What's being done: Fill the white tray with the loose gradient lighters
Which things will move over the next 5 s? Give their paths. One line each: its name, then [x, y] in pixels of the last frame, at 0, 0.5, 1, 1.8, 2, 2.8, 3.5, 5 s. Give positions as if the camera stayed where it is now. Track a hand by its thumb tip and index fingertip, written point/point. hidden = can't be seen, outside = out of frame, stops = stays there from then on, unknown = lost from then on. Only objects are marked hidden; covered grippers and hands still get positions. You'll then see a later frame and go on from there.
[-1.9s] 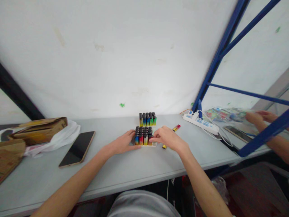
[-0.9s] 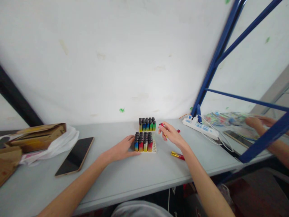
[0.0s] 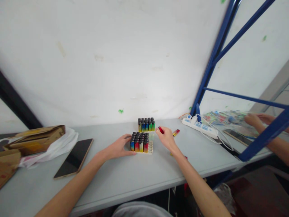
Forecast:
red-yellow gradient lighter: [162, 131] [154, 137] [152, 138] stops
red-yellow gradient lighter: [172, 154] [172, 154] [172, 154] [177, 151] [167, 136] [159, 129] [162, 131] [151, 139]
right hand: [156, 128]/[161, 135] [150, 133]/[154, 138] [151, 138]/[152, 140] [179, 155]/[179, 152] [166, 137]/[166, 138] [155, 125]/[158, 133] [157, 128]/[161, 136] [159, 136]/[161, 138]

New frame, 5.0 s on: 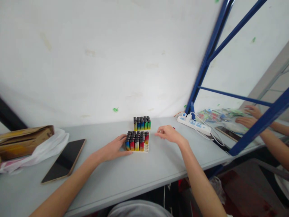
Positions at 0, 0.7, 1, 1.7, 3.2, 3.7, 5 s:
red-yellow gradient lighter: [173, 128] [166, 133] [160, 129] [156, 129] [148, 142] [148, 140] [147, 133]
white tray of multicolored lighters: [137, 142] [137, 142] [137, 142] [137, 142] [137, 142] [138, 140] [142, 132]
left hand: [132, 152]/[132, 139] [132, 152]/[132, 139] [132, 152]/[132, 139] [132, 152]/[132, 138] [132, 153]/[133, 139] [135, 150]/[133, 139] [142, 139]/[139, 131]
right hand: [155, 134]/[157, 137] [162, 133]/[161, 130] [156, 124]/[156, 127] [151, 127]/[155, 133] [147, 142]/[149, 147] [151, 143]/[156, 145] [147, 138]/[146, 126]

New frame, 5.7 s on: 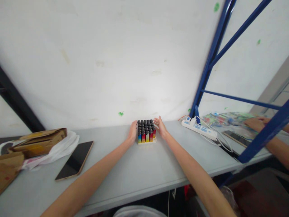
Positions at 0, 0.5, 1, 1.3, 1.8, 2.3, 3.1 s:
red-yellow gradient lighter: [154, 134] [152, 140] stops
white tray of multicolored lighters: [147, 135] [144, 140] stops
right hand: [159, 116]/[153, 118] [150, 119]/[147, 124] [154, 119]/[149, 124] [157, 119]/[153, 124] [155, 120]/[152, 126] stops

